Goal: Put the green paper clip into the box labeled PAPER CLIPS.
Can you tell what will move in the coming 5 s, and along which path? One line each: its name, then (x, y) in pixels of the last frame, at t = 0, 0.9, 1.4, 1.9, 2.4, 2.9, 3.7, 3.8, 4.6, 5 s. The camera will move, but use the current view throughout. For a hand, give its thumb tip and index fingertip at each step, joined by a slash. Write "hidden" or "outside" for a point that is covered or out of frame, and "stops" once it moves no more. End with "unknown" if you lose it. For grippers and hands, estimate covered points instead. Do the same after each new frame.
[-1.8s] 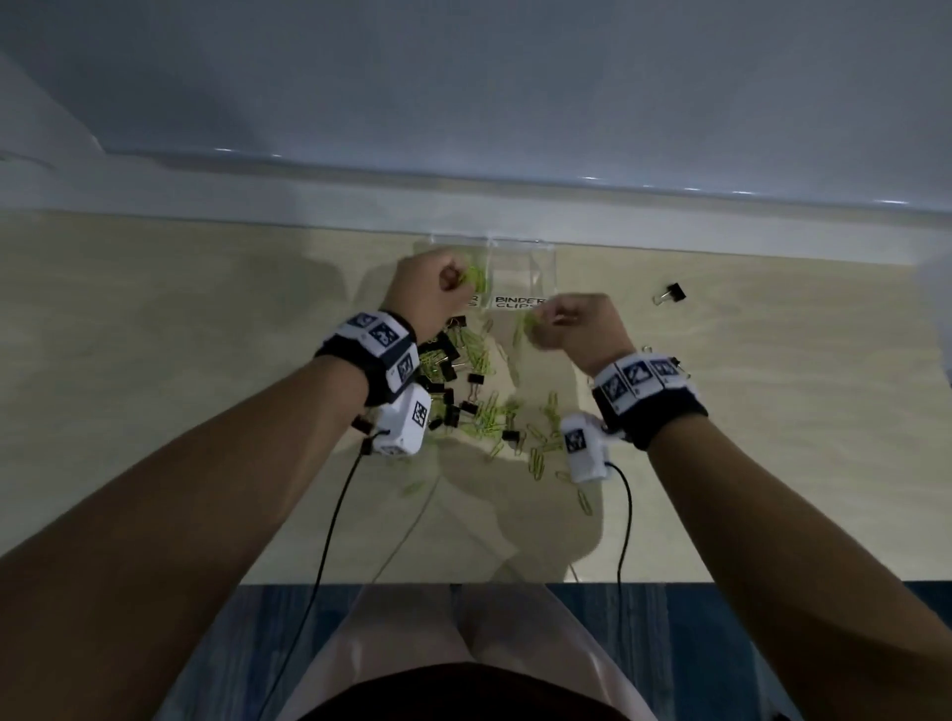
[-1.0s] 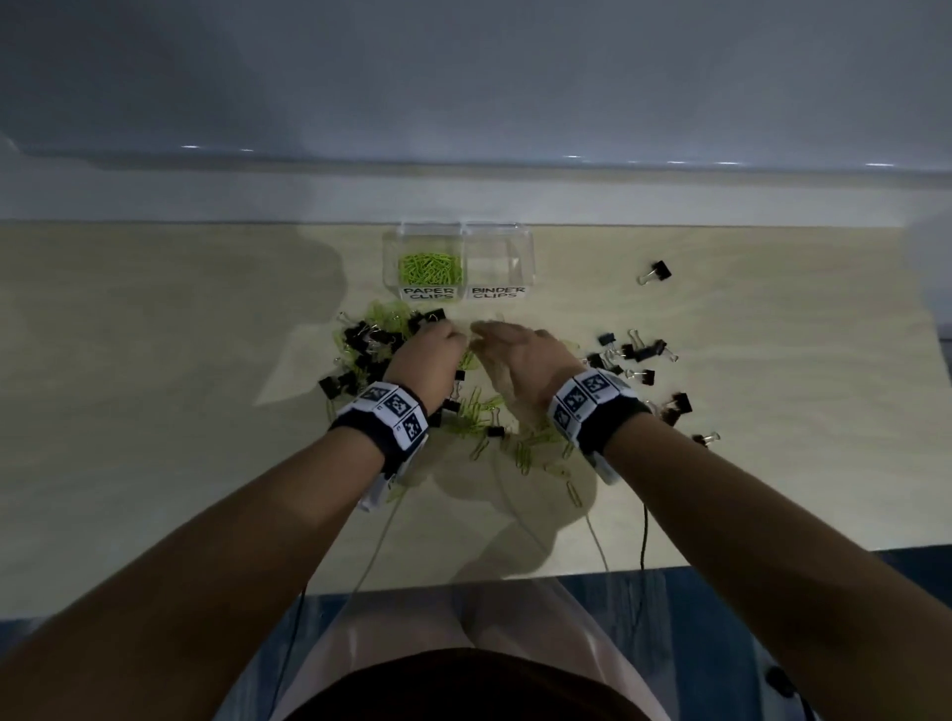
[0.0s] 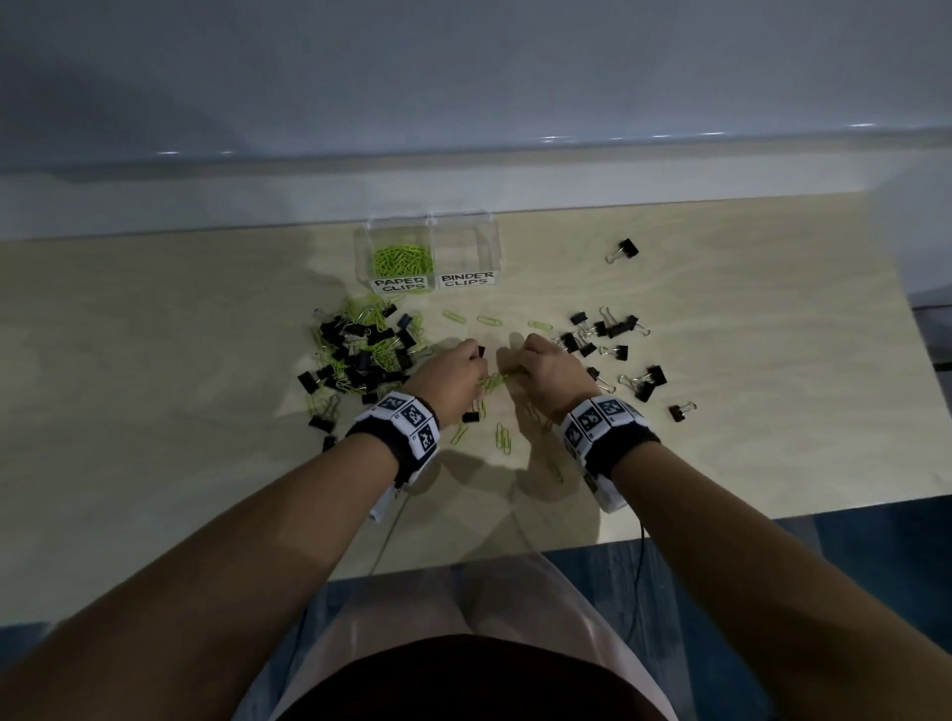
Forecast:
left hand: (479, 383)/(475, 374) (396, 233)/(399, 231) (440, 367)/(439, 361) (448, 424)/(459, 382) (457, 400)/(455, 391) (430, 315)/(424, 316) (465, 407)/(460, 367) (464, 401)/(458, 372) (400, 267)/(400, 268) (456, 324)/(449, 309)
right hand: (516, 374)/(511, 366) (425, 233)/(426, 223) (486, 370)/(463, 359) (506, 400)/(482, 365) (503, 392)/(492, 386) (496, 403)/(482, 390) (482, 394)/(467, 372) (493, 387)/(475, 374) (420, 246)/(415, 243) (538, 346)/(521, 351)

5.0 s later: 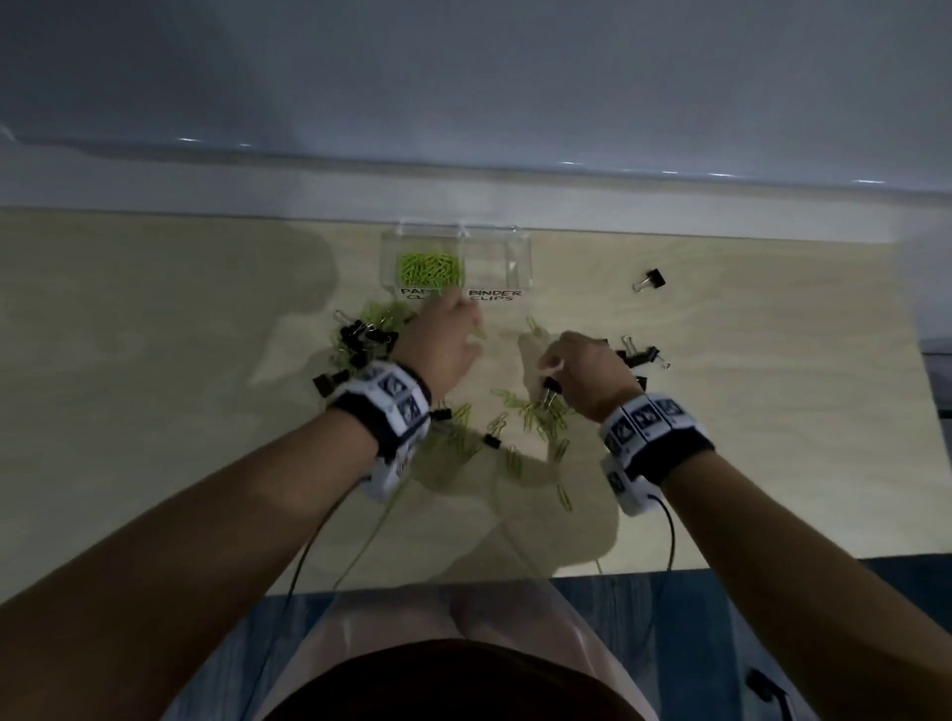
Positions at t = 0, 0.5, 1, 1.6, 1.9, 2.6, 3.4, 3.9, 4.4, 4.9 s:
black binder clip: (552, 385) (555, 389) (610, 406) stops
left hand: (482, 343)/(476, 326) (499, 444)/(503, 434) (449, 362)/(465, 337) (492, 410)/(507, 377) (480, 433)/(497, 385) (491, 431)/(500, 385) (466, 401)/(478, 383) (431, 278)/(436, 257) (414, 279)/(426, 259) (480, 420)/(481, 374)
right hand: (560, 371)/(543, 374) (561, 391)/(550, 388) (624, 425)/(629, 415) (516, 441)/(513, 436) (569, 370)/(552, 341) (535, 474)/(541, 424) (504, 419)/(500, 422) (498, 352)/(498, 341) (483, 286)/(479, 271) (544, 416)/(538, 402)

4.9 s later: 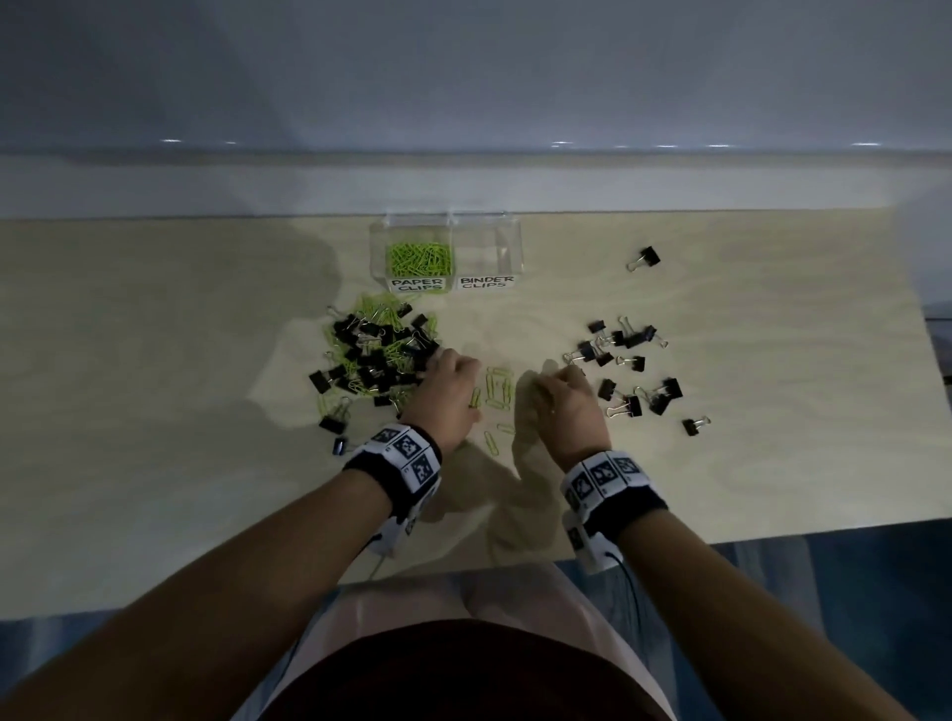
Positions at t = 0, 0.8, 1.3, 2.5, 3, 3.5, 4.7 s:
black binder clip: hidden hidden hidden (422, 410) (551, 363) (547, 365) hidden
black binder clip: hidden hidden hidden hidden (302, 412) (306, 419) (254, 446)
left hand: (478, 408)/(477, 362) (465, 398)/(475, 385) (462, 382)/(460, 376) (342, 443)/(351, 432) (280, 438)/(294, 415) (307, 428)/(313, 409) (475, 382)/(487, 359)
right hand: (542, 401)/(536, 388) (514, 409)/(503, 398) (517, 379)/(516, 380) (421, 415)/(413, 406) (548, 372)/(551, 355) (436, 409)/(433, 398) (517, 367)/(515, 360)

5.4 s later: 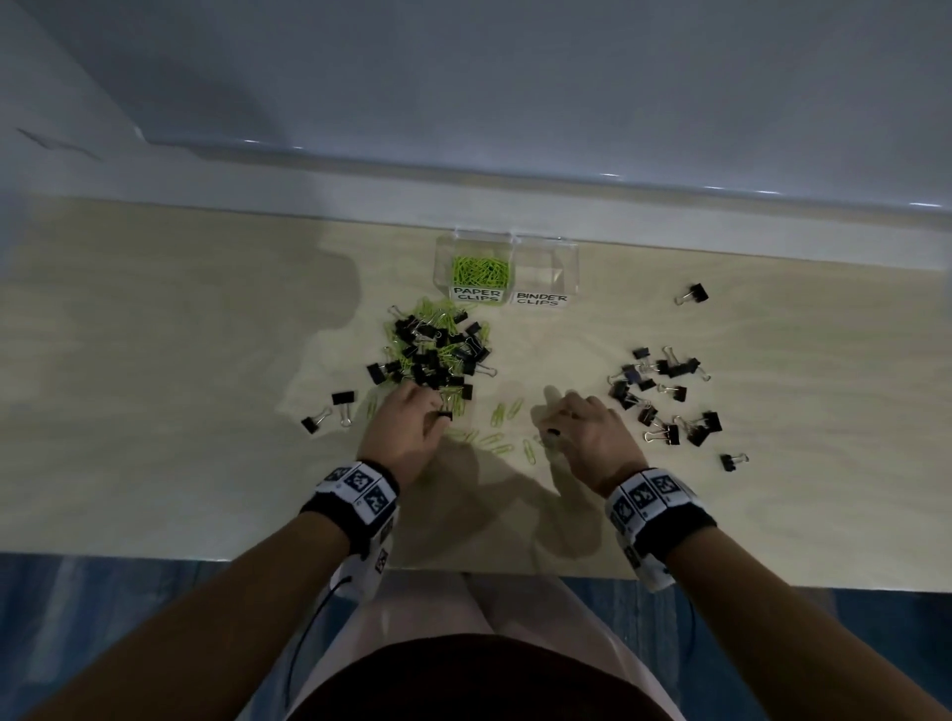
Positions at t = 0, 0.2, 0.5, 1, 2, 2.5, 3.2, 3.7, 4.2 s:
small black binder clip: (553, 433) (562, 432) (599, 409) hidden hidden hidden hidden hidden hidden
black binder clip: hidden hidden hidden hidden hidden hidden hidden (409, 383) (315, 361)
left hand: (444, 413)/(438, 409) (461, 417)/(449, 411) (443, 423)/(444, 402) (402, 396)/(404, 382) (320, 397)/(323, 370) (390, 385)/(399, 351) (335, 371)/(344, 344) (412, 391)/(410, 372) (318, 371)/(322, 344)
right hand: (564, 447)/(551, 434) (564, 442)/(560, 437) (601, 413)/(599, 413) (495, 400)/(483, 391) (624, 387)/(618, 373) (459, 376)/(464, 374) (595, 392)/(593, 380) (449, 384)/(455, 368) (493, 389)/(487, 376)

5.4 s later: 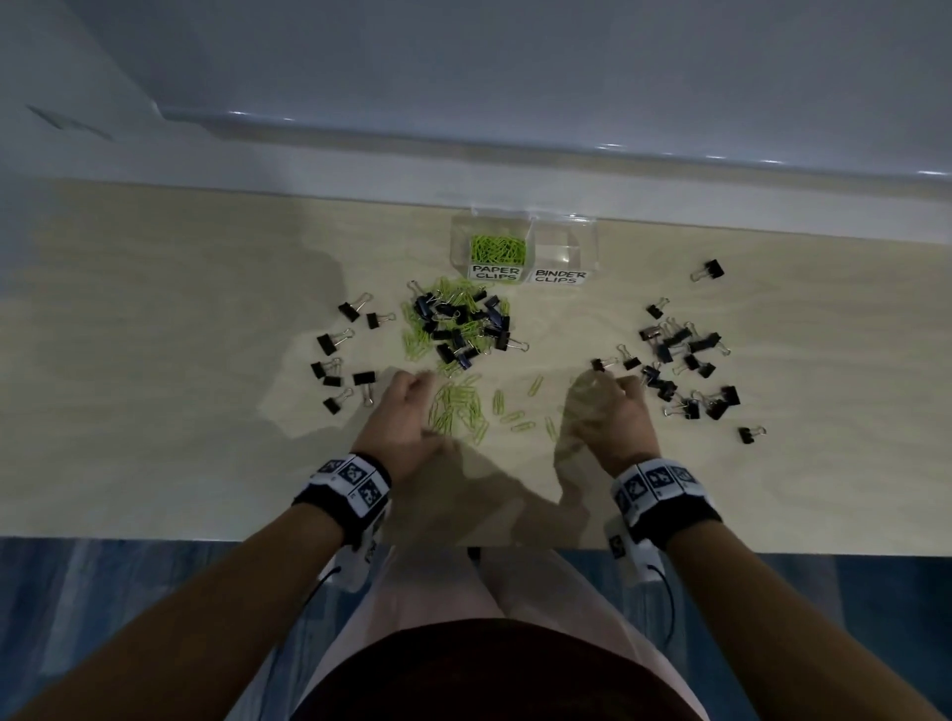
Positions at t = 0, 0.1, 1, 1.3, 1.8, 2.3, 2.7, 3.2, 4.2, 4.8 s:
bunch of green paper clips: hidden hidden (500, 392) (527, 365) (512, 239) hidden hidden hidden hidden hidden
left hand: (458, 435)/(436, 369) (467, 417)/(451, 367) (467, 393)/(469, 386) (482, 360)/(484, 354) (494, 225)/(495, 214) (425, 334)/(425, 308) (442, 305)/(437, 282) (347, 303)/(345, 288) (367, 345)/(362, 322) (468, 352)/(473, 328)
right hand: (579, 429)/(585, 392) (554, 412)/(550, 379) (513, 398)/(497, 385) (536, 378)/(532, 367) (518, 233)/(515, 217) (480, 354)/(477, 344) (493, 365)/(485, 360) (599, 348)/(589, 351) (550, 359)/(558, 350) (500, 375)/(490, 357)

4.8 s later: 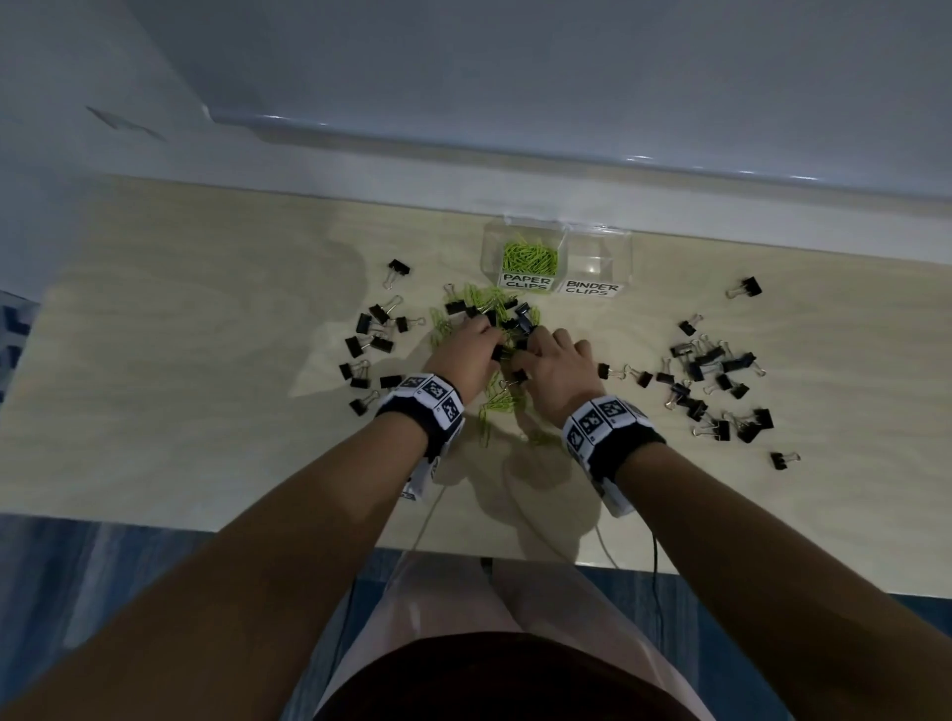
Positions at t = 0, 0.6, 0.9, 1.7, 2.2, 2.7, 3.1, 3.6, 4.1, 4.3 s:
black binder clip: (501, 354) (377, 340) hidden hidden hidden hidden hidden hidden hidden hidden
black binder clip: hidden hidden hidden hidden (532, 359) (609, 364) (619, 369) stops
left hand: (495, 360)/(500, 337) (388, 341)/(382, 333) (476, 343)/(473, 330) (409, 320)/(410, 307) (462, 342)/(466, 323) (390, 340)/(389, 319) (445, 349)/(439, 344) (480, 425)/(461, 358) (484, 379)/(486, 366) (488, 374)/(491, 366)
right hand: (526, 385)/(517, 367) (629, 375)/(635, 369) (548, 359)/(543, 344) (605, 368)/(606, 345) (538, 365)/(527, 350) (603, 374)/(618, 361) (541, 403)/(531, 386) (550, 448)/(553, 418) (529, 393)/(521, 390) (552, 386)/(547, 382)

